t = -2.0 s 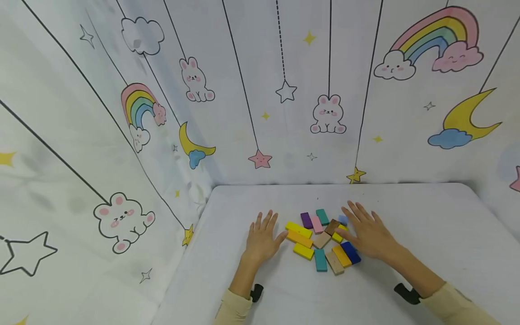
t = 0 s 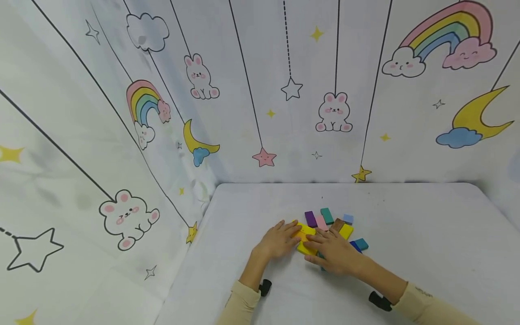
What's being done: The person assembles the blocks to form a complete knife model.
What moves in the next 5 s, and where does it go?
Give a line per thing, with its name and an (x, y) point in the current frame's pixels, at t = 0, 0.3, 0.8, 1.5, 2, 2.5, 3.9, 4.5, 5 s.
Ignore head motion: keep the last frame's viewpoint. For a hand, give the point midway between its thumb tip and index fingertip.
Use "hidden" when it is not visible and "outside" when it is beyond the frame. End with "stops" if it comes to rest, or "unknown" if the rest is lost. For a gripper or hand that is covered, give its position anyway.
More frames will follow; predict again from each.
long yellow block: (306, 229) (301, 227) (292, 225) (277, 221) (273, 219) (273, 218) (271, 212) stops
long orange block: (303, 238) (303, 237) (301, 236) (297, 230) (294, 225) (293, 221) hidden hidden hidden
purple block: (310, 218) (310, 218) (310, 218) (310, 218) (310, 215) (310, 212) hidden hidden (313, 203)
left hand: (302, 233) (298, 233) (291, 231) (281, 228) (278, 227) (277, 226) (278, 220) unknown

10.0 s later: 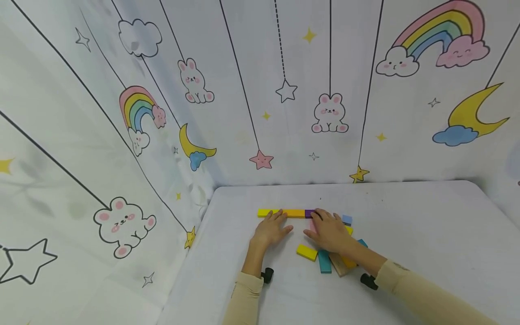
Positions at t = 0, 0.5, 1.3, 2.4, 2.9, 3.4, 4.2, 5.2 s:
teal block: hidden (322, 227) (328, 227) (331, 222) (331, 219) (330, 214) stops
right hand: (311, 224) (318, 229) (329, 235) (330, 232) (329, 230) (326, 226) (324, 224) (321, 229)

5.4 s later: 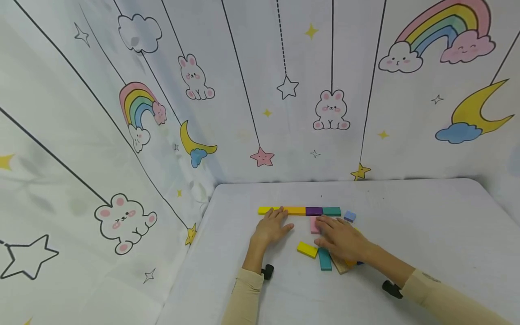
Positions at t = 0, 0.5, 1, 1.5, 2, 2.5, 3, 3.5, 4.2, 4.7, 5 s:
pink block: (314, 224) (319, 225) (328, 228) (336, 224) (345, 220) (352, 215) (349, 212) stops
small light blue block: (349, 216) (349, 216) (349, 216) (349, 216) (357, 213) (367, 211) stops
right hand: (318, 233) (321, 238) (330, 241) (338, 238) (346, 233) (351, 227) (347, 222) (344, 222) (343, 222) (343, 222) (341, 226)

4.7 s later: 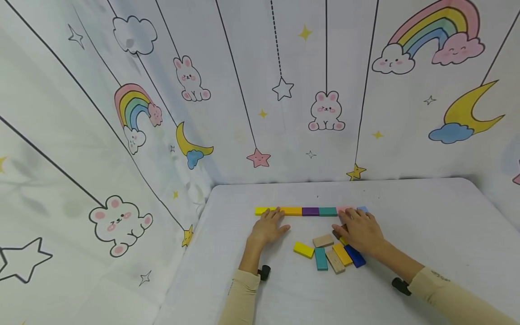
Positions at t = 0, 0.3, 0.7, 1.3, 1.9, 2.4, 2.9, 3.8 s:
short natural wood block: (323, 240) (323, 240) (322, 241) (321, 240) (317, 238) (314, 236) (311, 234) (307, 231)
right hand: (339, 222) (337, 225) (327, 247) (325, 254) (320, 252) (317, 251) (314, 250) (308, 245)

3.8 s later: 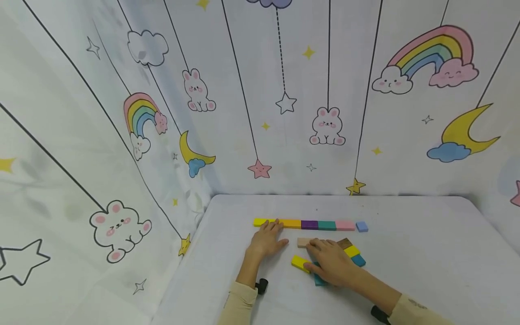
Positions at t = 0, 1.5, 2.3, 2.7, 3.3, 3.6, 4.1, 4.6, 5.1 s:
short natural wood block: (306, 243) (299, 234) (297, 231) stops
right hand: (307, 258) (299, 251) (296, 248) (295, 247) (294, 246) (294, 245) (302, 244) (304, 261) (301, 284)

